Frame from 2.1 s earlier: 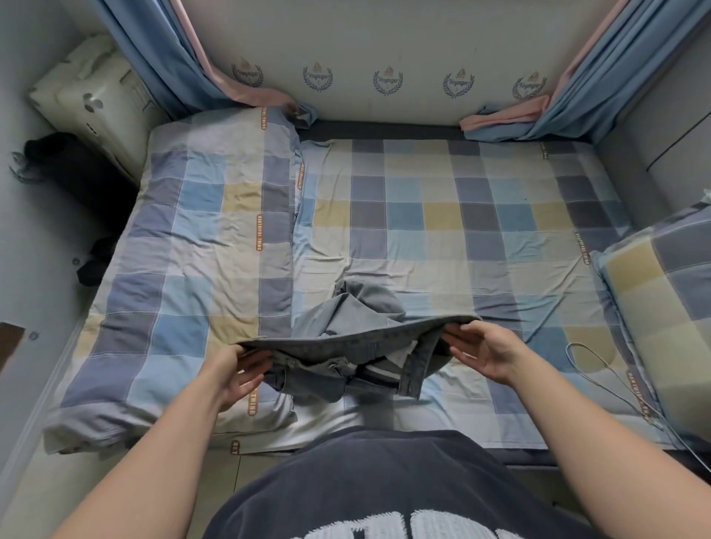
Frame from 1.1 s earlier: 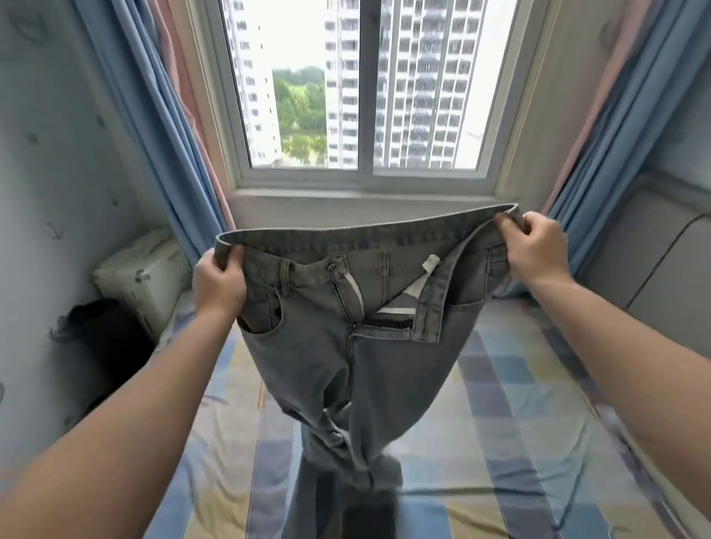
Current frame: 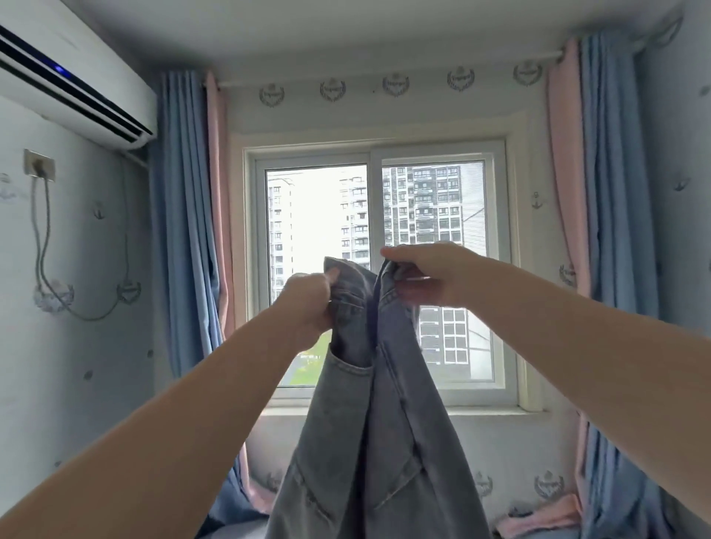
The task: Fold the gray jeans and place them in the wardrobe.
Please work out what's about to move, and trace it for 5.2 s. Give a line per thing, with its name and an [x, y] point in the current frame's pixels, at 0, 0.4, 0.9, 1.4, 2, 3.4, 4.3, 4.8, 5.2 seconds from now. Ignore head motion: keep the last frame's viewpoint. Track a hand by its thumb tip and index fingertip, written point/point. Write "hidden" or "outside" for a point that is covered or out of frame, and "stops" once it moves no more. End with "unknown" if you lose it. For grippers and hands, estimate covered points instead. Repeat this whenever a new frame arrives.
gray jeans: [375, 422] [408, 415] [369, 417] [326, 450] outside outside outside outside outside
left hand: [339, 275]/[348, 283] [369, 317]/[367, 283] [301, 308]/[302, 275] [187, 291]/[178, 264] unknown
right hand: [377, 259]/[390, 271] [346, 245]/[342, 266] [393, 336]/[393, 354] [333, 317]/[345, 310] unknown

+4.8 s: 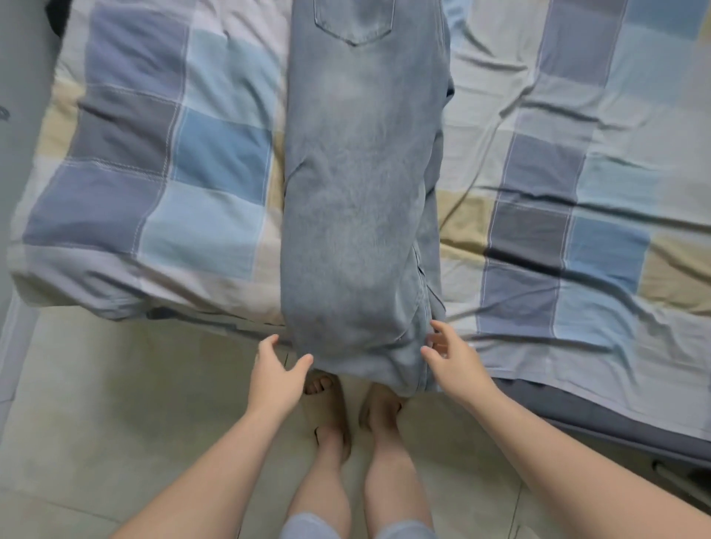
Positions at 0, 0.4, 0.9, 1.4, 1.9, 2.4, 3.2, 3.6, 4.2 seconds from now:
gray jeans: [361, 200] [367, 225] [365, 240] [376, 249] [373, 248] [382, 260] [362, 241] [335, 310] [321, 398]
left hand: [311, 357]/[279, 338] [317, 362]/[310, 358] [317, 369]/[313, 365] [353, 391]/[343, 391] [359, 370]/[339, 364] [356, 397]/[341, 375] outside outside outside
right hand: [421, 351]/[428, 325] [404, 340]/[419, 339] [399, 346]/[415, 342] [456, 362]/[467, 369] [417, 367]/[427, 354] [424, 421]/[419, 408] outside outside outside

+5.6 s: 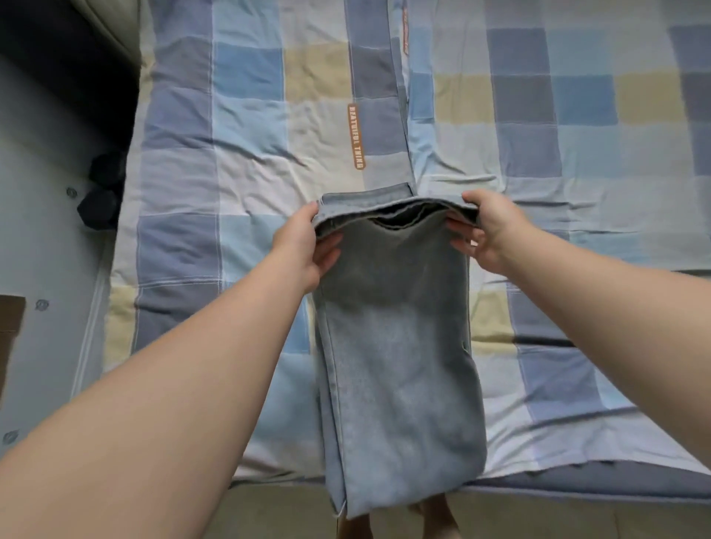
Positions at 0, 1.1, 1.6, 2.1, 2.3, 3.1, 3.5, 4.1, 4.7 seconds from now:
gray jeans: [398, 350] [392, 340] [406, 403] [409, 399] [410, 354] [386, 314] [387, 316] [434, 387] outside
left hand: [320, 204]/[331, 210] [373, 443]/[338, 431] [397, 531]/[374, 517] [341, 452]/[329, 414] [329, 331]/[355, 341] [376, 320]/[357, 287] [367, 311]/[313, 297] [385, 368]/[395, 385] outside
right hand: [458, 197]/[455, 201] [450, 442]/[458, 431] [482, 529]/[481, 529] [508, 430]/[502, 432] [487, 326]/[479, 332] [395, 315]/[411, 284] [406, 322]/[436, 280] [482, 357]/[466, 377] outside

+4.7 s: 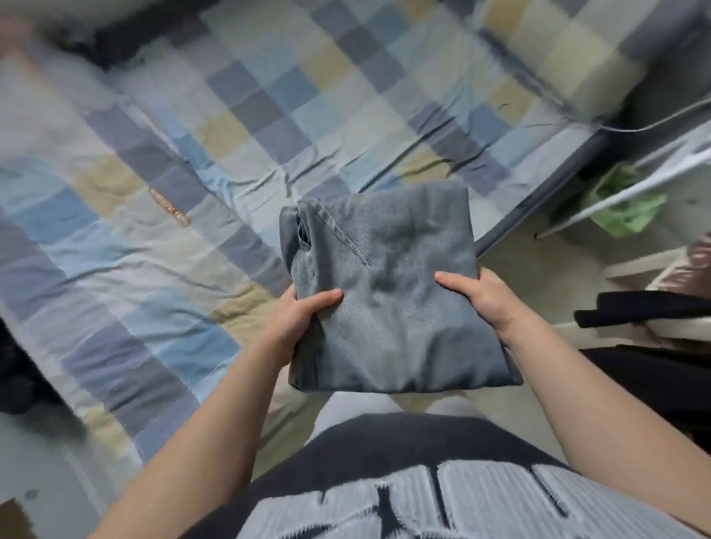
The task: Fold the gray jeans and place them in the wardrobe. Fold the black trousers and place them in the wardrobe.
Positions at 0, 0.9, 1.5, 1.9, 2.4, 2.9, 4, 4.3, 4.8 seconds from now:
gray jeans: [391, 291] outside outside outside outside outside outside outside outside
left hand: [344, 299]/[333, 287] outside outside outside outside outside outside outside outside
right hand: [436, 280]/[434, 273] outside outside outside outside outside outside outside outside

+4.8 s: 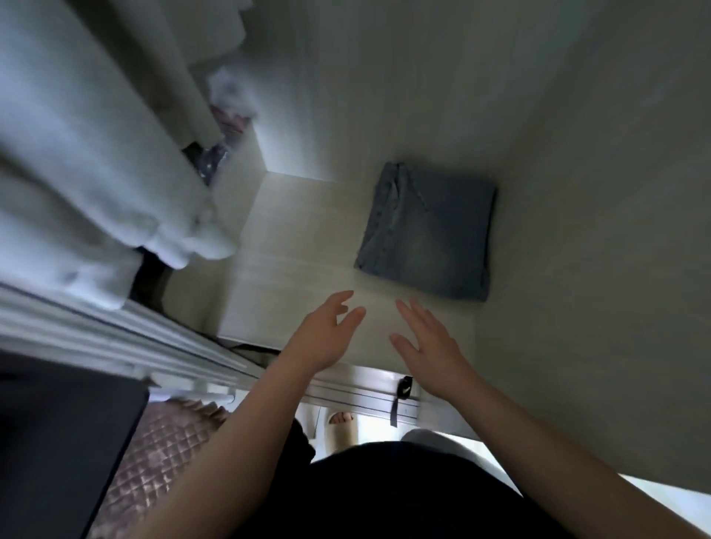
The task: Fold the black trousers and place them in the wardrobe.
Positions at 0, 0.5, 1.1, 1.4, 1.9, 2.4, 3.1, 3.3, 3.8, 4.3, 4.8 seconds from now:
black trousers with white drawstring: [283, 467] [283, 467] [283, 467] outside outside outside hidden hidden hidden hidden hidden
left hand: [362, 307]/[353, 292] outside/[246, 504] outside outside outside unknown
right hand: [392, 332]/[398, 298] [352, 500]/[324, 443] outside outside outside outside unknown

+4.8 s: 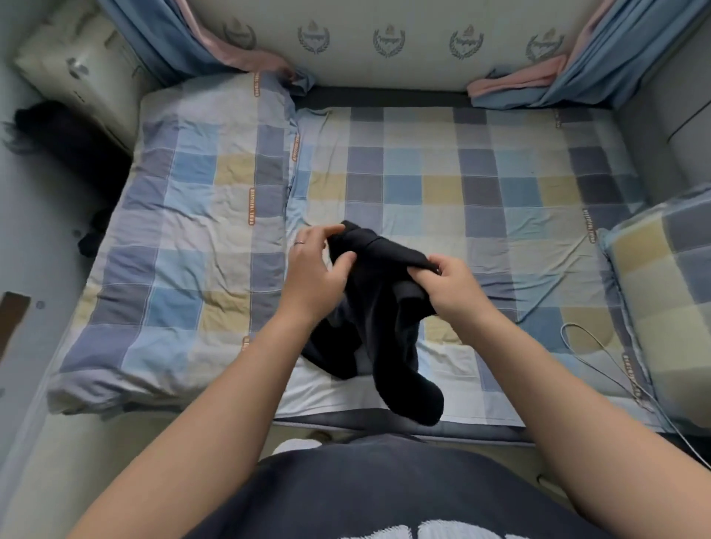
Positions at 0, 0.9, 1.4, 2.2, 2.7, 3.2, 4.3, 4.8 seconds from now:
black trousers with white drawstring: [375, 317] [326, 272] [346, 298] [369, 265] [328, 323] [330, 332] [336, 331] [337, 307]
left hand: [349, 254]/[342, 231] [305, 202]/[314, 204] [329, 273]/[318, 245] [341, 293]/[349, 288] [314, 281]/[331, 271] [334, 293]/[324, 273] [240, 325]/[253, 312] [256, 281]/[251, 271]
right hand: [409, 267]/[403, 276] [341, 312]/[341, 297] [362, 222]/[351, 231] [433, 195]/[420, 194] [378, 260]/[397, 237] [367, 267]/[358, 269] [445, 313]/[423, 305] [434, 292]/[440, 268]

